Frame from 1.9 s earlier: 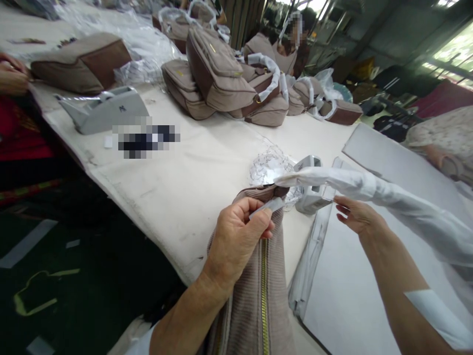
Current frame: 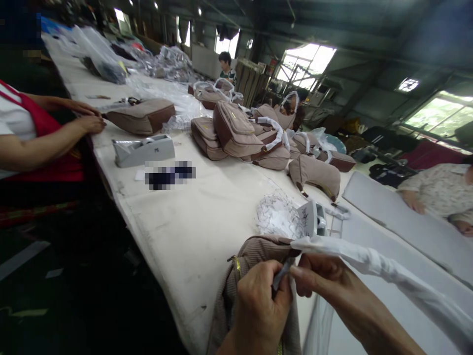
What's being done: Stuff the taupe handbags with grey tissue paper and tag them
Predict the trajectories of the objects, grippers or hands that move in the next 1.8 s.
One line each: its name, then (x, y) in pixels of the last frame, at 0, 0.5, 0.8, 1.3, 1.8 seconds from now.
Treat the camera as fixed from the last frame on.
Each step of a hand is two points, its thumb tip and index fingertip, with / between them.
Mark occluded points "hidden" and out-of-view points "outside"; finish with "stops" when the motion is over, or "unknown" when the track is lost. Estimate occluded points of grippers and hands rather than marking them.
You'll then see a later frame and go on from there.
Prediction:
taupe corduroy handbag: (255, 296) (252, 291) (253, 293) (273, 310) (266, 305)
small folded grey tissue strip: (282, 275) (293, 283) (284, 283) (288, 283) (275, 305)
left hand: (281, 273)/(284, 277) (288, 279)/(294, 265) (285, 279)/(292, 278) (290, 282)/(285, 292) (283, 292)/(279, 309)
right hand: (291, 269)/(305, 291) (292, 270)/(281, 248) (291, 270)/(289, 272) (291, 290)/(295, 302) (279, 290)/(286, 304)

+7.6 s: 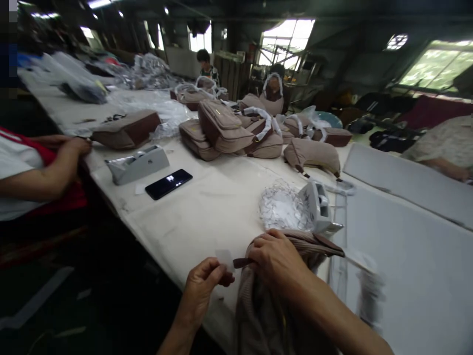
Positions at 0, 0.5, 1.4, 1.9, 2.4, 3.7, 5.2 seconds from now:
taupe corduroy handbag: (277, 301) (277, 301) (284, 303) (288, 304) (289, 303) (277, 289) (278, 290)
small grey tissue square: (225, 261) (223, 283) (224, 268) (232, 265) (232, 270) (250, 249) (246, 249)
left hand: (229, 265)/(228, 270) (223, 280)/(220, 285) (224, 269)/(222, 263) (232, 257)/(229, 265) (233, 265)/(232, 270) (255, 246)/(254, 249) (253, 251)/(255, 252)
right hand: (253, 262)/(254, 265) (255, 259)/(255, 265) (258, 261)/(258, 265) (261, 261)/(261, 263) (264, 261)/(264, 263) (267, 249)/(256, 237) (259, 246)/(259, 255)

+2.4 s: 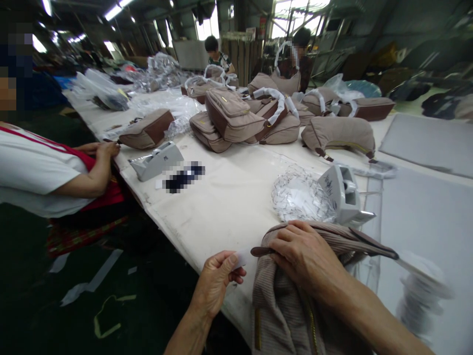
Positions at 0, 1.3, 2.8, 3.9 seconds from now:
taupe corduroy handbag: (299, 299) (282, 284) (287, 284) (292, 288)
small grey tissue square: (239, 260) (257, 241) (253, 240) (253, 245)
left hand: (239, 256)/(240, 260) (262, 238)/(262, 241) (260, 243)/(262, 243) (255, 243)/(258, 242)
right hand: (273, 253)/(272, 255) (272, 241)/(261, 229) (266, 238)/(267, 247) (268, 240)/(265, 250)

